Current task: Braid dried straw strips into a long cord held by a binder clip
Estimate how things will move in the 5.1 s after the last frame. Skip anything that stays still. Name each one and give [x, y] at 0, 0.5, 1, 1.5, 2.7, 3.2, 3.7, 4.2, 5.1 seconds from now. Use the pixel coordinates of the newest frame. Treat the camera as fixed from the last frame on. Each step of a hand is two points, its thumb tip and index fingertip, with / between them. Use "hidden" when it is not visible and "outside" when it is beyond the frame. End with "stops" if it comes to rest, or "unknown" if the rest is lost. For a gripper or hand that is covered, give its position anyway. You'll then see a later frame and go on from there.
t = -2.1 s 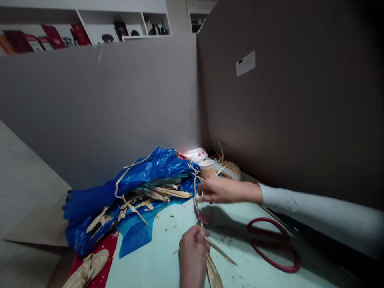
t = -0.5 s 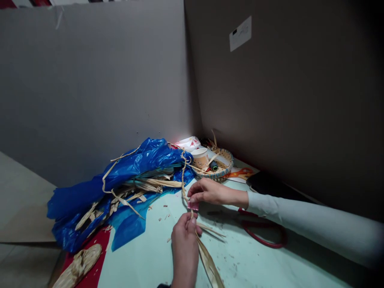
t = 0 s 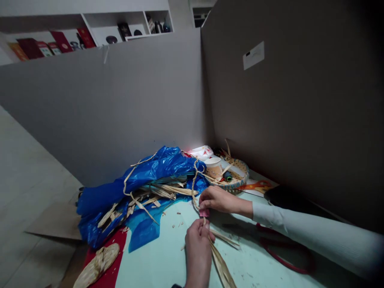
braided straw cord: [196, 198] [190, 198] [215, 192] stops
dried straw strip: hidden hidden [169, 188] [185, 199] [222, 220] [223, 223] [236, 232] [209, 220] [202, 234]
right hand: [200, 207]/[201, 213] [199, 197]/[199, 200] [184, 193]/[185, 194] [186, 204]/[195, 208] [232, 240]/[232, 234] [235, 232]/[238, 226] [240, 241]/[227, 230] [257, 188]/[263, 200] [226, 271]/outside

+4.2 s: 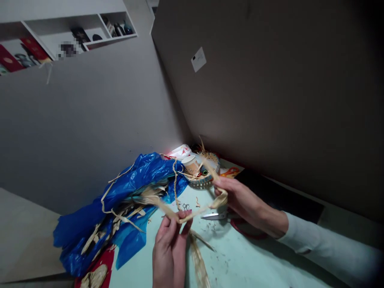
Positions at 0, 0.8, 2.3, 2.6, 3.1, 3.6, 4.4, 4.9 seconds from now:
dried straw strip: [179, 218] [174, 233] [164, 227] [163, 221] [179, 219] [182, 220] [185, 222] [181, 219]
dried straw strip: [213, 174] hidden [202, 203] [210, 202] [200, 213] [203, 211] [204, 227] [203, 225]
right hand: [215, 179]/[223, 188] [194, 260]/[209, 276] [197, 220]/[204, 235] [205, 209]/[200, 215] [199, 217]/[195, 225] [202, 220]/[206, 215] [201, 223]/[206, 228] [199, 231]/[199, 234]

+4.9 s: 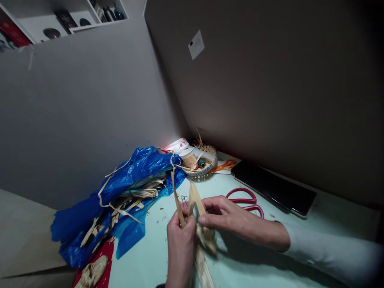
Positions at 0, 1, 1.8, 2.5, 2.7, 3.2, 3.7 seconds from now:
dried straw strip: [179, 210] [194, 217] [218, 191] [218, 188] [212, 188] [196, 185] [190, 172]
left hand: [202, 213]/[197, 215] [206, 213]/[205, 209] [236, 231]/[236, 241] [225, 223]/[230, 238] [228, 222]/[232, 237] [211, 217]/[213, 229] [205, 219]/[205, 211]

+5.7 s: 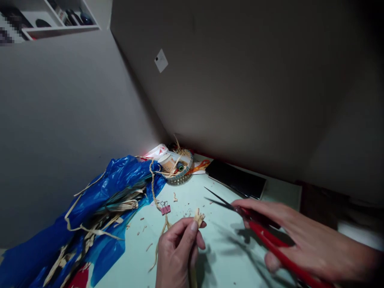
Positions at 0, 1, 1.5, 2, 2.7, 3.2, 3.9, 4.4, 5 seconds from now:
red-handled scissors: [264, 234] [242, 212] [233, 204] [179, 191] [185, 189] stops
dried straw strip: [196, 236] [243, 252] [215, 240] [171, 250] [152, 279] [162, 259] [181, 195] [177, 185] [194, 199]
dried straw strip: hidden hidden hidden hidden hidden hidden [187, 189] [190, 190] [191, 182]
dried straw strip: hidden hidden hidden hidden hidden hidden hidden [206, 203] [201, 197]
left hand: [200, 217]/[204, 227] [247, 242]/[252, 262] [226, 233]/[230, 251] [176, 223]/[176, 231] [148, 215]/[157, 221] [136, 209]/[146, 212] [178, 199]/[176, 200] [180, 196]/[183, 205] [169, 229]/[174, 234]

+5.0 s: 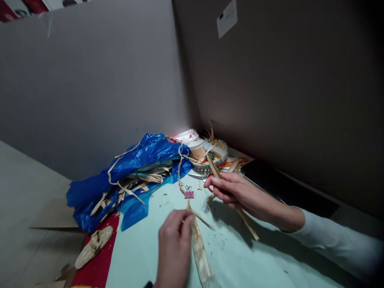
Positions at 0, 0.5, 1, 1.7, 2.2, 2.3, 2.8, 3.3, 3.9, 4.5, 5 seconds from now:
dried straw strip: [231, 196] [197, 208] [202, 201] [215, 239] [197, 243] [196, 243] [195, 245] [190, 245] [190, 267] [157, 250] [177, 260]
left hand: [194, 215]/[198, 221] [185, 211]/[187, 212] [196, 206]/[194, 207] [193, 203]/[194, 213] [196, 204]/[192, 211] [196, 205]/[192, 211] [195, 206]/[195, 211] [193, 206]/[193, 217] [190, 208]/[194, 216] [167, 201]/[170, 204] [191, 204]/[196, 207]
right hand: [207, 179]/[207, 190] [204, 214]/[206, 219] [203, 208]/[210, 212] [203, 219]/[212, 240] [199, 205]/[201, 206] [200, 204]/[202, 206] [197, 201]/[197, 205] [194, 205]/[197, 212] [195, 204]/[197, 211] stops

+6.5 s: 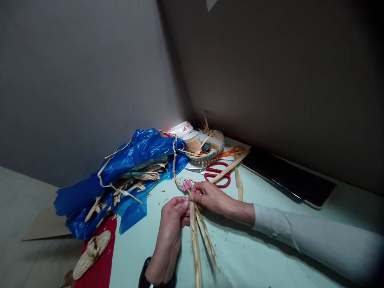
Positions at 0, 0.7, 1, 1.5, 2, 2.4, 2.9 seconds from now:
dried straw strip: [195, 244] [185, 245] [187, 250] [193, 247] [189, 247] [195, 256] [200, 256]
right hand: [192, 199]/[195, 201] [190, 198]/[193, 201] [192, 198]/[194, 201] [190, 199]/[194, 200] [191, 200]/[194, 203] [195, 200]/[195, 201] [192, 204]/[191, 208]

